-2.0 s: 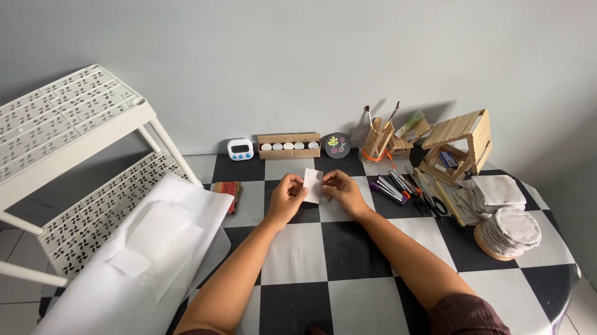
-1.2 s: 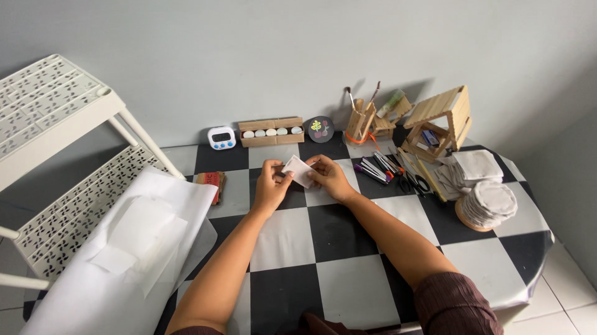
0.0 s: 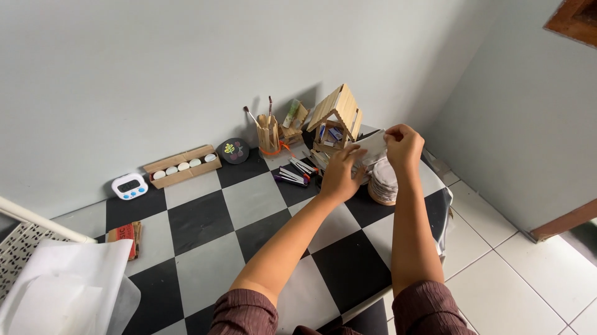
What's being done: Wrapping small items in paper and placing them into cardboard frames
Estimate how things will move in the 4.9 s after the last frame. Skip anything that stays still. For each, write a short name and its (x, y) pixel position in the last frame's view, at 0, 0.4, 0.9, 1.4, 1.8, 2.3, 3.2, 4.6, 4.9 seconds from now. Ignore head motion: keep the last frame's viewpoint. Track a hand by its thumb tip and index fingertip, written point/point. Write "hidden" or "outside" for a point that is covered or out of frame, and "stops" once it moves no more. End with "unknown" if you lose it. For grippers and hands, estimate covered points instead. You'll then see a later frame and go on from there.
folded white paper piece: (58, 305) (58, 305) (58, 305) (58, 305) (58, 305) (58, 305) (61, 301) (191, 209) (199, 220)
left hand: (364, 165)/(366, 150) (367, 167)/(368, 154) (300, 169)/(304, 142) (197, 207)/(215, 198) (191, 228)/(187, 205) (162, 228)/(159, 214) (72, 310)/(44, 275) (178, 219)/(175, 218) (187, 228)/(196, 230)
right hand: (387, 137)/(387, 134) (385, 146)/(383, 145) (306, 154)/(300, 136) (188, 219)/(178, 216) (172, 239)/(170, 244) (174, 232)/(162, 226) (97, 285)/(103, 279) (239, 188)/(235, 183) (230, 213)/(234, 181)

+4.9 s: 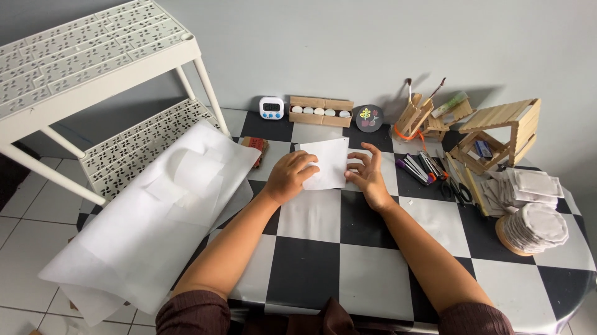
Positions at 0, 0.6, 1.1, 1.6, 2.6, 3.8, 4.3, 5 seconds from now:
folded white paper piece: (324, 164) (331, 169) (337, 160) (344, 160) (328, 170) (320, 162) (308, 161) (295, 157)
yellow utility knife: (477, 191) (477, 191) (477, 191) (477, 191) (477, 191) (477, 191) (464, 174) (355, 184)
left hand: (307, 165)/(314, 171) (303, 171)/(309, 169) (300, 172)/(305, 174) (293, 170)/(293, 173) (303, 178)/(305, 164) (303, 177)/(313, 171) (300, 173)/(311, 165) (302, 174)/(310, 161)
right hand: (348, 173)/(364, 145) (333, 192)/(333, 178) (347, 175)/(350, 162) (368, 163)/(373, 155) (328, 195)/(327, 178) (397, 155)/(398, 155) (466, 181)/(469, 184) (361, 189)/(358, 179)

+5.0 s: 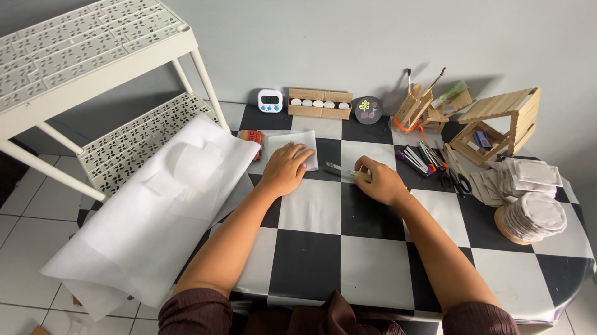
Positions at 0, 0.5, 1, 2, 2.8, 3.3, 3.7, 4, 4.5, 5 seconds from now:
yellow utility knife: (356, 174) (353, 181) (344, 185) (337, 185) (343, 185) (343, 183) (344, 182) (347, 178) (344, 179) (346, 183)
left hand: (303, 165)/(310, 152) (305, 165)/(313, 154) (315, 163)/(317, 155) (317, 166)/(319, 147) (317, 165)/(318, 147) (317, 166)/(318, 147) (317, 166)/(317, 148) (318, 166)/(317, 147) (318, 166)/(317, 147) (316, 171)/(318, 152)
right hand: (362, 180)/(358, 170) (347, 185)/(349, 179) (344, 186)/(342, 182) (333, 187)/(332, 182) (339, 185)/(335, 176) (341, 185)/(336, 177) (342, 183)/(336, 174) (347, 182)/(340, 173) (339, 179)/(334, 170) (344, 184)/(338, 176)

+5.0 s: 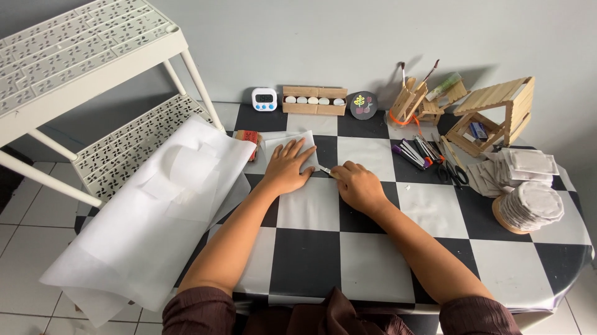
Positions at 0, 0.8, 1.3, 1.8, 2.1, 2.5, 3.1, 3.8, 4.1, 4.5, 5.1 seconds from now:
folded white paper piece: (292, 149) (291, 153) (290, 153) (290, 153) (290, 154) (289, 154) (289, 155) (289, 155) (297, 156) (301, 158) (302, 157)
yellow utility knife: (343, 180) (338, 184) (337, 179) (337, 175) (336, 173) (334, 167) (332, 157) (332, 150) (360, 160) (436, 147) (452, 176)
left hand: (313, 168)/(314, 149) (314, 170)/(315, 150) (314, 170)/(315, 150) (314, 170)/(315, 150) (314, 171)/(314, 150) (313, 171)/(312, 148) (312, 170)/(311, 146) (312, 171)/(311, 147) (315, 170)/(318, 152) (302, 158)/(307, 149) (298, 155)/(301, 148)
right hand: (341, 180)/(334, 172) (335, 185)/(325, 176) (333, 180)/(323, 172) (335, 176)/(324, 168) (336, 175)/(323, 166) (335, 170)/(321, 160) (333, 161)/(320, 151) (330, 149)/(324, 142) (356, 154)/(354, 151) (429, 143)/(425, 139) (358, 137)/(356, 134)

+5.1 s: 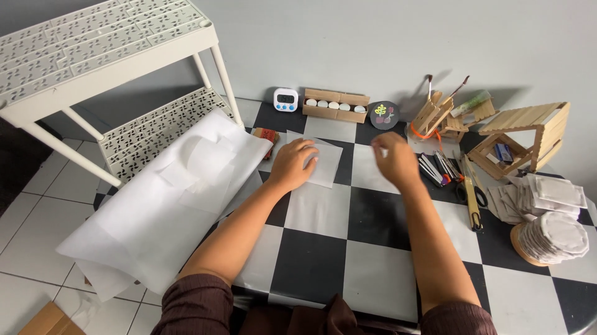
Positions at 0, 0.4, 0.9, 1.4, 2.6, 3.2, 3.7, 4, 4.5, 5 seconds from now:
folded white paper piece: (317, 161) (313, 161) (314, 160) (313, 160) (314, 161) (317, 166) (320, 173) (324, 179) stops
white paper offcut: hidden hidden hidden hidden hidden hidden (309, 152) (306, 151) (211, 146) (195, 157)
cardboard piece with red label: (266, 138) (267, 137) (258, 124) (266, 134) (265, 127) (266, 130) stops
left hand: (313, 159)/(317, 153) (277, 146)/(265, 126) (268, 133)/(252, 113) (269, 135)/(258, 115) (268, 137)/(267, 117) (294, 148)/(297, 135) (302, 160)/(307, 148) (301, 154)/(303, 144) (202, 134)/(210, 127) (225, 135)/(214, 129)
right hand: (376, 147)/(375, 143) (330, 173)/(327, 160) (330, 173)/(327, 159) (331, 173)/(327, 159) (333, 173)/(328, 160) (336, 176)/(329, 162) (339, 172)/(339, 162) (341, 173)/(340, 168) stops

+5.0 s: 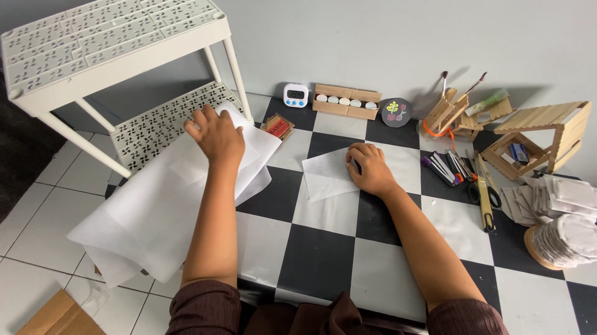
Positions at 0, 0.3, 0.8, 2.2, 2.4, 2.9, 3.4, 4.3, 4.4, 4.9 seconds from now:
folded white paper piece: (329, 175) (330, 174) (330, 172) (349, 173) (348, 171) (346, 160) (345, 160) (339, 155) (338, 155) (335, 149)
white paper offcut: (207, 149) (222, 153) stops
cardboard piece with red label: (277, 128) (277, 128) (281, 128) (339, 164) (340, 158) (349, 166) (343, 155) (339, 156) (337, 156) (335, 150)
left hand: (235, 129)/(224, 122) (263, 130)/(259, 124) (284, 138)/(277, 130) (334, 154)/(337, 145) (334, 152)/(337, 146) (347, 176)/(350, 168) (339, 154)/(333, 155) (339, 157)/(332, 156) (338, 157)/(331, 154) (336, 153)/(329, 145)
right hand: (348, 167)/(349, 164) (348, 167)/(350, 164) (349, 165)/(349, 157) (363, 155)/(362, 133) (359, 153)/(357, 141) (354, 161)/(358, 144) (352, 154)/(360, 139) (351, 153)/(351, 146) (352, 152)/(352, 146) (453, 160)/(452, 161)

